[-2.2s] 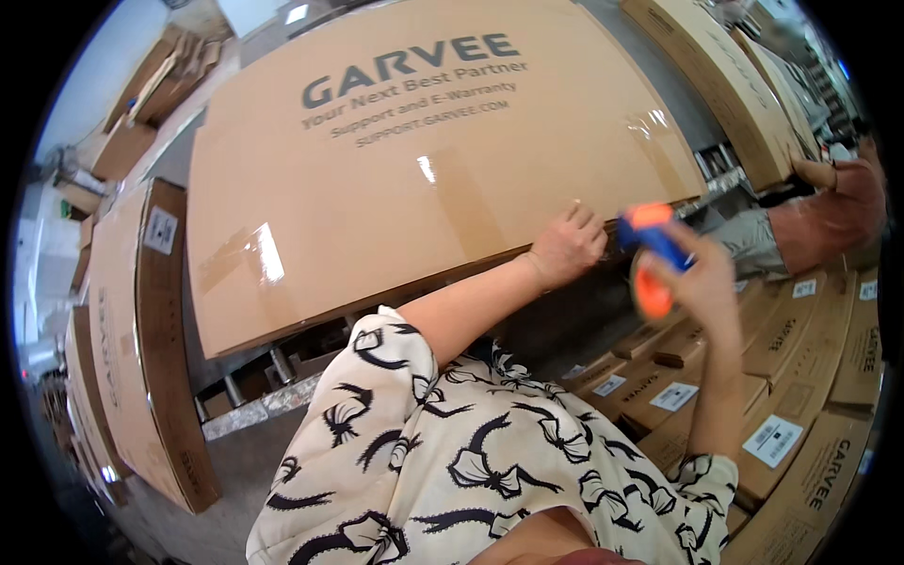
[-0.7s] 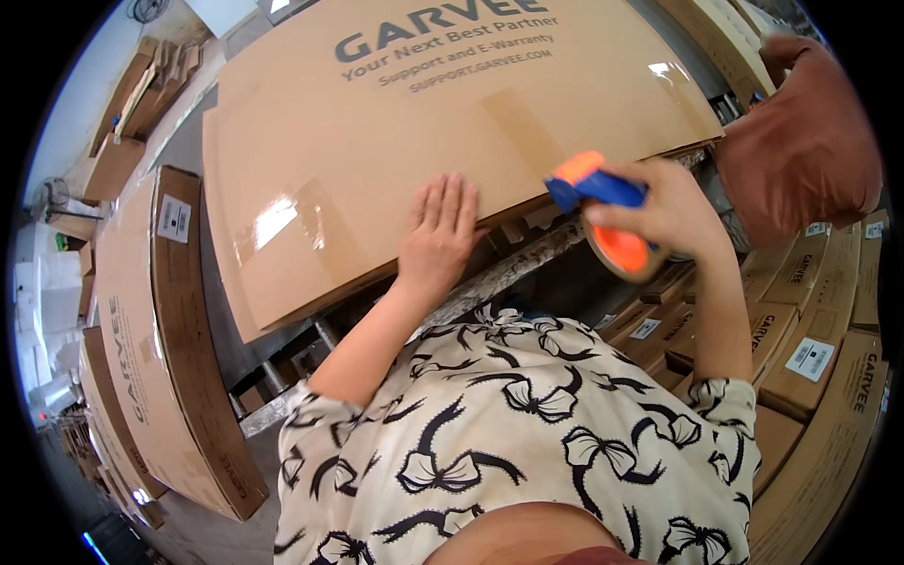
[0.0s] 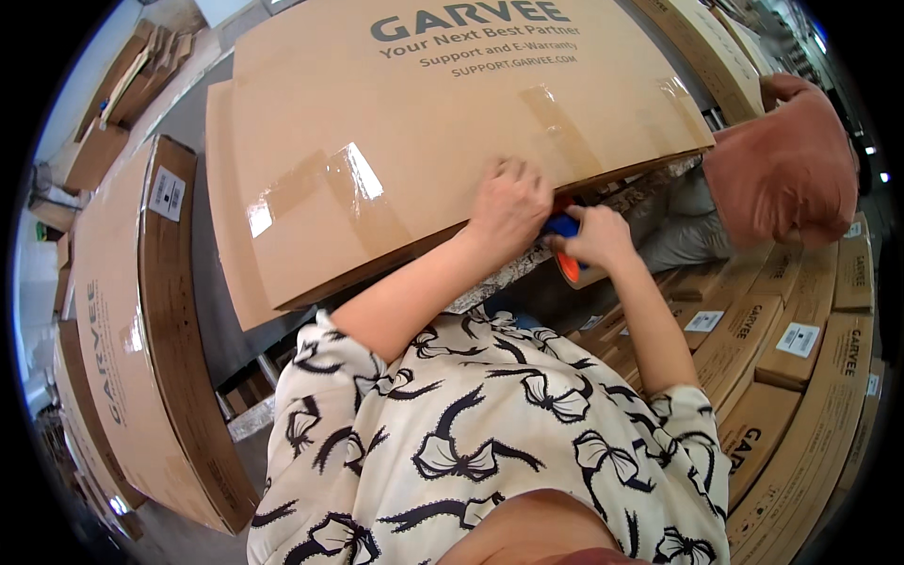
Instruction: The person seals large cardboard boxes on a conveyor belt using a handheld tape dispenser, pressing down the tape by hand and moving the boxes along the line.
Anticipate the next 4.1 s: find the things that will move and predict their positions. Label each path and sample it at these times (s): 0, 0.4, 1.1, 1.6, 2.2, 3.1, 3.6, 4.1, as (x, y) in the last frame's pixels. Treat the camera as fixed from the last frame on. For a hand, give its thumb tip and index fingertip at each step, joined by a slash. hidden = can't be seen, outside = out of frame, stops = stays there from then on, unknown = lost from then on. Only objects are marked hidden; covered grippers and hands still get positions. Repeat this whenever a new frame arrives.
blue and orange tape dispenser: (568, 240) (582, 246) (406, 258) (445, 304) (510, 282) (411, 256) (419, 240) (707, 187)
left hand: (530, 214)/(534, 188) (530, 202)/(539, 163) (347, 281)/(339, 259) (406, 244)/(396, 194) (422, 256)/(469, 277) (274, 303)/(252, 303) (263, 262)/(232, 303) (236, 284)/(205, 334)
right hand: (551, 245)/(570, 214) (575, 247)/(577, 219) (371, 299)/(404, 240) (416, 301)/(439, 276) (538, 338)/(511, 267) (441, 279)/(393, 260) (437, 306)/(421, 291) (719, 209)/(710, 193)

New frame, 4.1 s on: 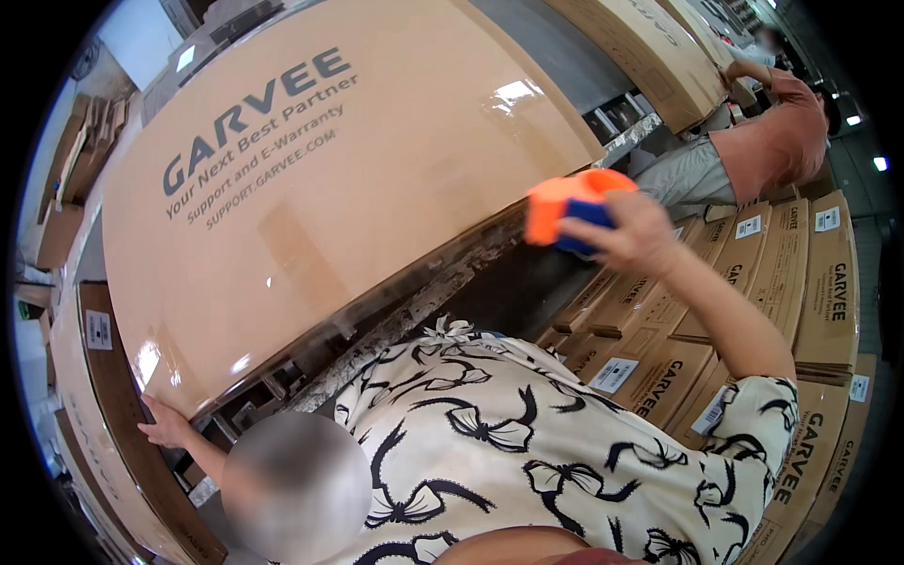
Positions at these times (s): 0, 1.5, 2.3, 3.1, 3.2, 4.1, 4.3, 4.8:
blue and orange tape dispenser: (579, 212) (619, 174) (535, 160) (212, 212) stops
large flat GARVEE cardboard box: (311, 191) (311, 191) (311, 191) (298, 170) (299, 171) (303, 183) (303, 179) (300, 157)
left hand: (144, 392)/(140, 426) (572, 177)/(588, 155) (325, 331)/(301, 286) (177, 418)/(173, 410) (183, 418)/(178, 414) (141, 357)/(137, 356) (118, 321)/(120, 319) (286, 264)/(280, 240)
right hand: (597, 243)/(566, 230) (592, 187)/(609, 162) (568, 152)/(547, 142) (564, 100)/(568, 92) (615, 130)/(611, 133) (590, 249)/(572, 239) (564, 300)/(544, 291) (558, 215)/(579, 199)

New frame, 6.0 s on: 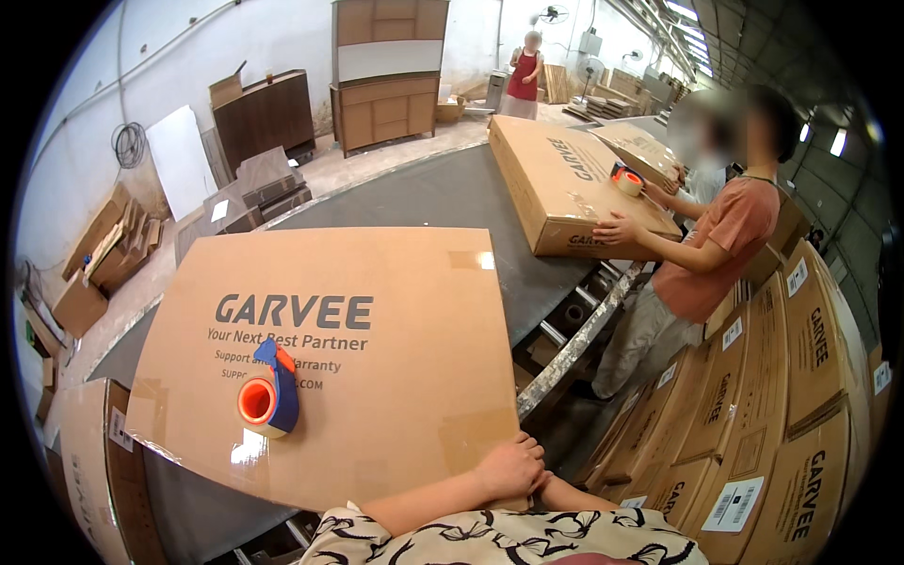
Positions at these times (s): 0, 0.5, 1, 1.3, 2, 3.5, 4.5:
blue and orange tape dispenser: (268, 393) (268, 393) (268, 393) (268, 393) (268, 393) (595, 345) (541, 317)
large flat GARVEE cardboard box: (318, 360) (317, 365) (317, 361) (316, 364) (316, 372) (356, 380) (354, 362)
left hand: (546, 476)/(529, 470) (548, 481)/(532, 477) (543, 482)/(533, 476) (541, 483)/(531, 477) (550, 476)/(545, 467) (512, 389)/(512, 377) (507, 384)/(508, 371)
right hand: (518, 444)/(506, 444) (514, 447)/(503, 448) (511, 445)/(501, 447) (506, 450)/(497, 452) (536, 332)/(531, 326) (605, 336)/(590, 323) (537, 324)/(523, 294)

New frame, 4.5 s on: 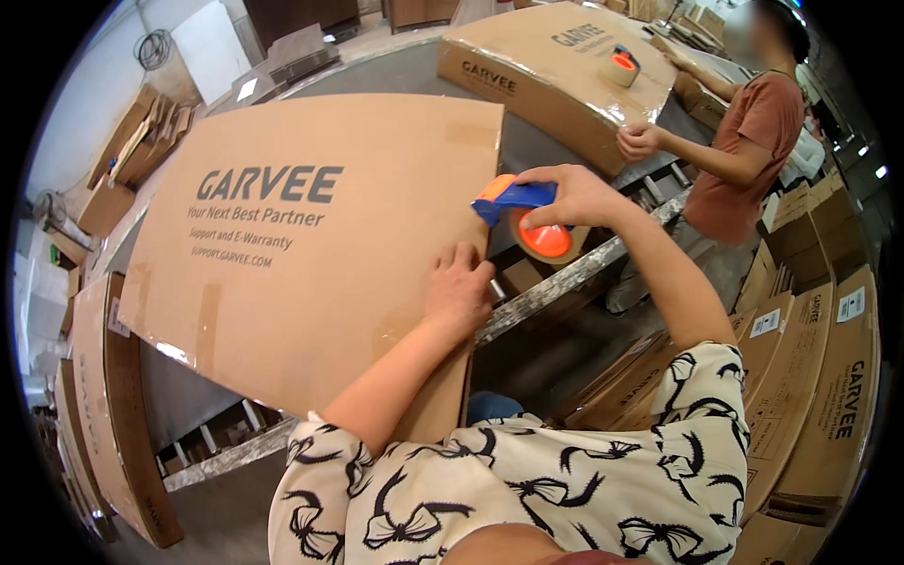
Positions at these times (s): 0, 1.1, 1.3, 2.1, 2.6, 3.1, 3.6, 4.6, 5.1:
blue and orange tape dispenser: (531, 218) (598, 204) (651, 227) (508, 85) (532, 174) (587, 194) (475, 287) (598, 224) (604, 177)
large flat GARVEE cardboard box: (304, 240) (321, 232) (328, 202) (330, 253) (330, 253) (330, 253) (330, 253) (324, 222) (310, 218)
left hand: (479, 290)/(484, 275) (467, 303)/(477, 288) (476, 293)/(488, 256) (488, 218)/(468, 201) (485, 196)/(476, 155) (477, 281)/(448, 229) (468, 363)/(407, 341) (494, 181)/(466, 137) (499, 142)/(484, 136)
right hand: (527, 226)/(522, 185) (593, 212)/(591, 187) (643, 229)/(638, 211) (480, 93)/(461, 73) (526, 191)/(514, 168) (575, 201)/(549, 179) (469, 303)/(437, 253) (590, 230)/(580, 212) (598, 170)/(580, 175)

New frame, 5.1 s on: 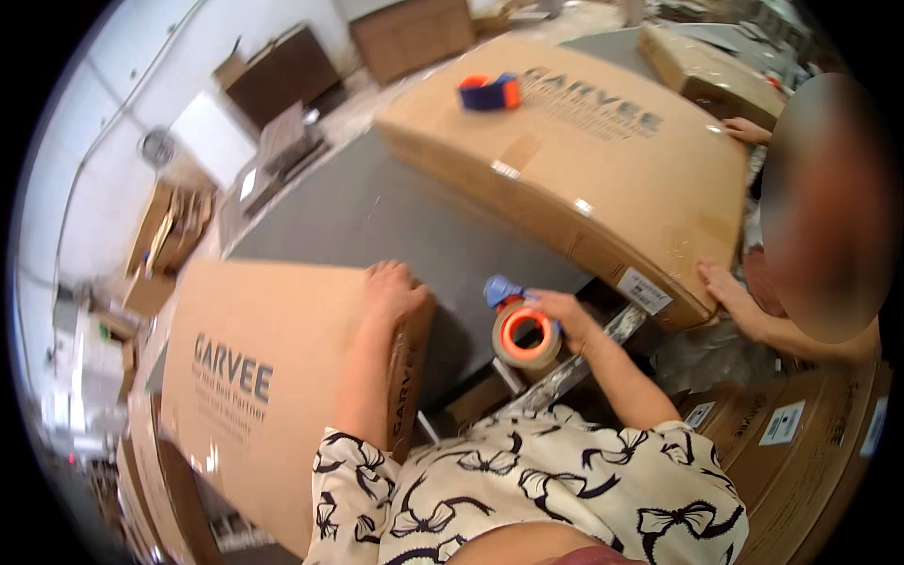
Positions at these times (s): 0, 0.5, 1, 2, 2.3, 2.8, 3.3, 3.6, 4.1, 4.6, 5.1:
blue and orange tape dispenser: (523, 325) (466, 339) (503, 456) (531, 389) (499, 347) (574, 395) (544, 334) (479, 354) (492, 382) (547, 392) (502, 397)
large flat GARVEE cardboard box: (268, 388) (310, 395) (312, 399) (298, 430) (305, 429) (300, 426) (293, 414) (293, 414) (293, 414) (293, 414) (313, 406)
left hand: (418, 284)/(406, 277) (454, 431)/(430, 390) (481, 419)/(465, 399) (284, 506)/(284, 498) outside/(288, 559) (285, 564)/(290, 555) outside (351, 426)/(345, 420) (436, 380)/(429, 375) (259, 402)/(253, 394) (273, 563)/(288, 557)
right hand: (531, 301)/(518, 301) (462, 311)/(457, 327) (502, 457)/(485, 435) (548, 356)/(533, 375) (496, 310)/(495, 328) (583, 366)/(570, 375) (559, 298)/(534, 313) (487, 321)/(467, 327) (501, 359)/(488, 335) (574, 367)/(539, 384) (495, 381)/(478, 370)

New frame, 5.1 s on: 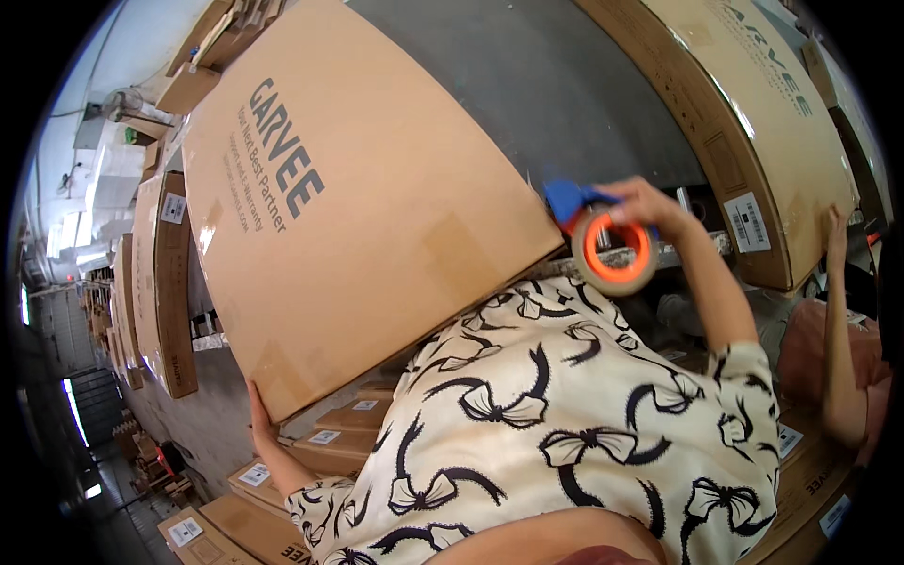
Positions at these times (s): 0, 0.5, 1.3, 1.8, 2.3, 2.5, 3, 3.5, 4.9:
blue and orange tape dispenser: (605, 240) (605, 263) (540, 240) (544, 255) (495, 334) (471, 372) (394, 432) (369, 419) (395, 396)
large flat GARVEE cardboard box: (346, 198) (350, 200) (336, 188) (330, 196) (321, 201) (321, 212) (330, 200) (351, 193) (351, 193)
left hand: (248, 381)/(266, 374) (274, 398)/(286, 381) (376, 374)/(383, 368) (424, 244)/(427, 217) (427, 243)/(430, 213) (434, 237)/(435, 210) (428, 236)/(435, 205) (430, 397)/(449, 386) (394, 413)/(439, 405)
right hand: (611, 218)/(583, 200) (631, 247)/(608, 232) (554, 214)/(548, 198) (570, 232)/(557, 242) (520, 323)/(508, 309) (486, 372)/(491, 332) (399, 448)/(427, 412) (365, 425)/(390, 395) (390, 402)/(418, 373)

